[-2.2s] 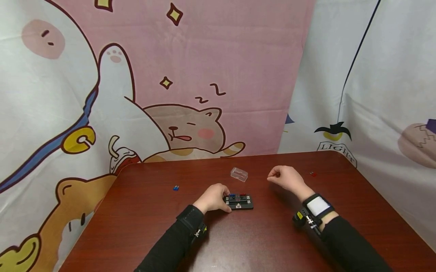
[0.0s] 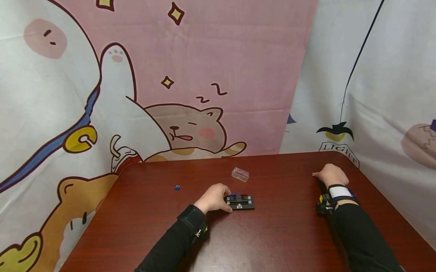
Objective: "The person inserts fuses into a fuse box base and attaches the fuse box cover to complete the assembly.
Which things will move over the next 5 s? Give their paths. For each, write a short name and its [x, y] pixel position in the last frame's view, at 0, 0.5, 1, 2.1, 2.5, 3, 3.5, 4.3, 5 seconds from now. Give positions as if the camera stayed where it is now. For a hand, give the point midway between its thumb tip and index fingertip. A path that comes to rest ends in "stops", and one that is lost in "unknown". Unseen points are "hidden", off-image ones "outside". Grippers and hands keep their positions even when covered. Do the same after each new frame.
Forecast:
small red blade fuse: [314, 175] [314, 175] [313, 175] [311, 174] [303, 173] [293, 174] [280, 175] [260, 184] [248, 194]
right hand: [323, 177] [323, 176] [322, 177] [317, 177] [308, 174] [297, 174] [284, 176] [263, 186] [250, 196]

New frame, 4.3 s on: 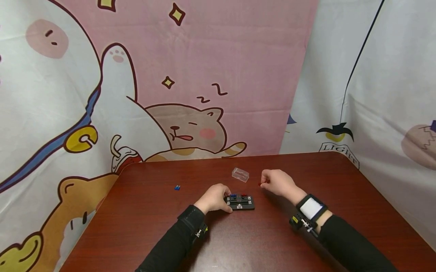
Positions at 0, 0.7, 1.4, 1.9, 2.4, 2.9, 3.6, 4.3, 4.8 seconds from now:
small red blade fuse: [260, 184] [248, 194] [244, 196] [243, 196] [242, 196] hidden hidden hidden [244, 197]
right hand: [263, 186] [250, 196] [246, 198] stops

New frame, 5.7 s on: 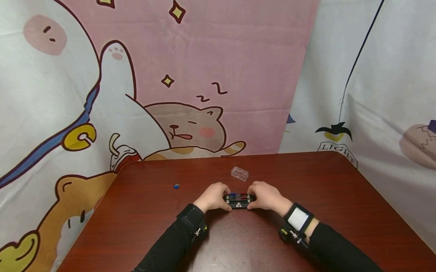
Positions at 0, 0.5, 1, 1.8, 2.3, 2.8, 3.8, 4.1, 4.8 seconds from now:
left hand: [230, 206] [230, 205] [223, 200] [186, 189] [174, 188] stops

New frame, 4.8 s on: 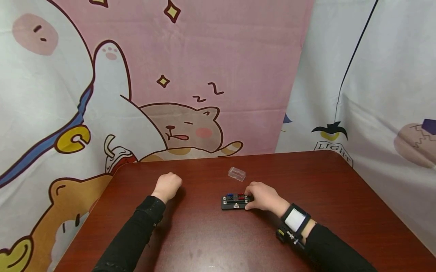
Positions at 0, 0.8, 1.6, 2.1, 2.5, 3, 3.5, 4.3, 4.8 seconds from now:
small blue blade fuse: hidden hidden [213, 188] [227, 194] hidden hidden hidden hidden hidden
left hand: [173, 188] [177, 185] [210, 189] [226, 196] [232, 198] [233, 199] stops

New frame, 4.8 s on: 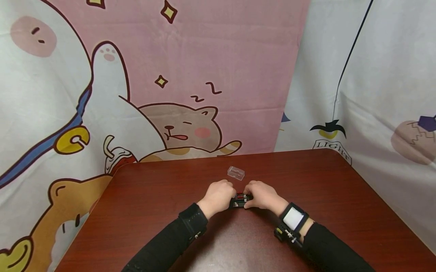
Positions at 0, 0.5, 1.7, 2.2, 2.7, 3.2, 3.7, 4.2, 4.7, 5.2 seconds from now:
left hand: [231, 200] [230, 197] [223, 204] stops
right hand: [244, 204] [244, 204] [243, 204] [244, 204] [244, 200] [244, 183] [242, 175] [239, 174] [239, 175] [243, 180]

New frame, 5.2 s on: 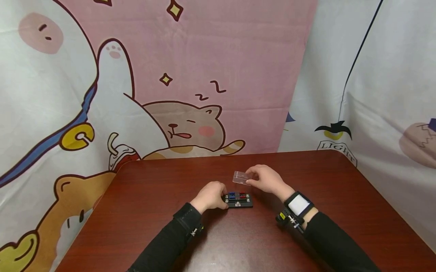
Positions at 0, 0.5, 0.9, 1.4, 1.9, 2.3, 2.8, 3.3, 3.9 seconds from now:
clear plastic fuse box cover: [241, 178] [238, 186] [237, 189] [236, 192] stops
right hand: [246, 180] [243, 187] [242, 191] [241, 194] stops

